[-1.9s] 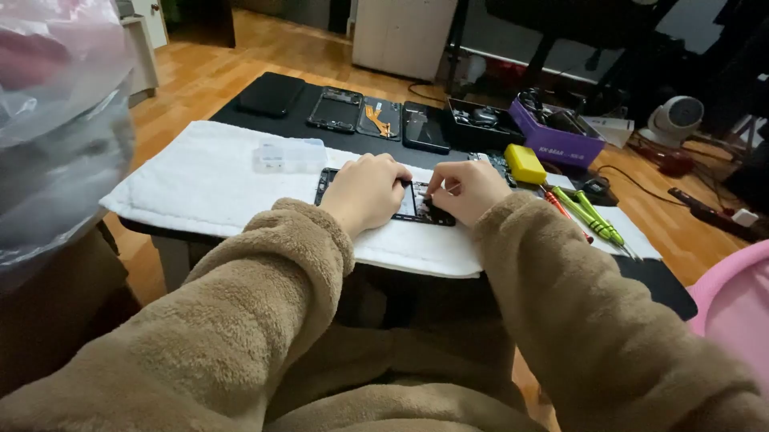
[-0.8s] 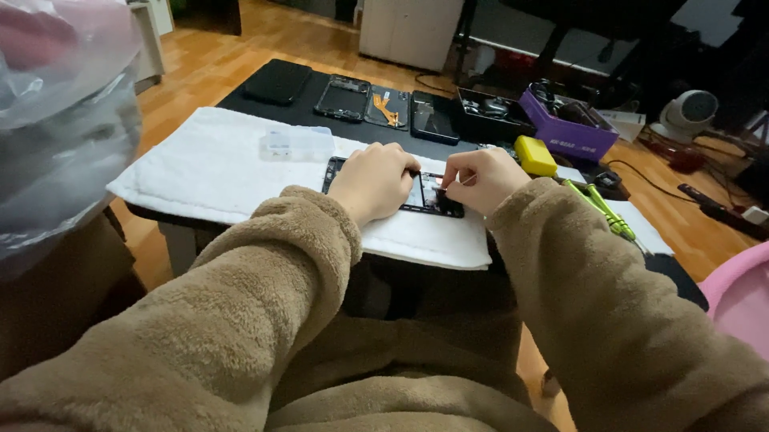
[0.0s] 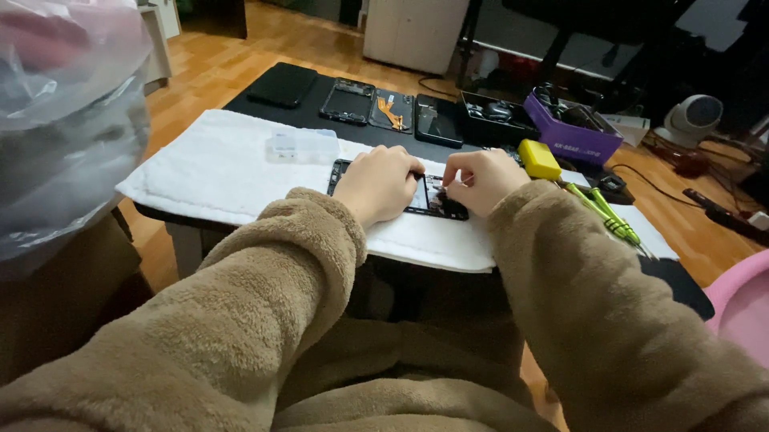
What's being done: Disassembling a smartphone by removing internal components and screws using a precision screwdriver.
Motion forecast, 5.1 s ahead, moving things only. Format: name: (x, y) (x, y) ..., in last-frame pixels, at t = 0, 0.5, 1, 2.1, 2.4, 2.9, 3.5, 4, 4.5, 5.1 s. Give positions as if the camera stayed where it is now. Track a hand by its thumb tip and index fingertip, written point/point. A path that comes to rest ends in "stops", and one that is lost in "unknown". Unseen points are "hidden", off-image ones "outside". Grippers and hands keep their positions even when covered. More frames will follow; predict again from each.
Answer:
right hand: (452, 188)/(448, 186) (449, 186)/(442, 184) (445, 190)/(436, 188) (441, 190)/(441, 186) (443, 187)/(440, 181) (442, 186)/(438, 178) (443, 184)/(431, 179) stops

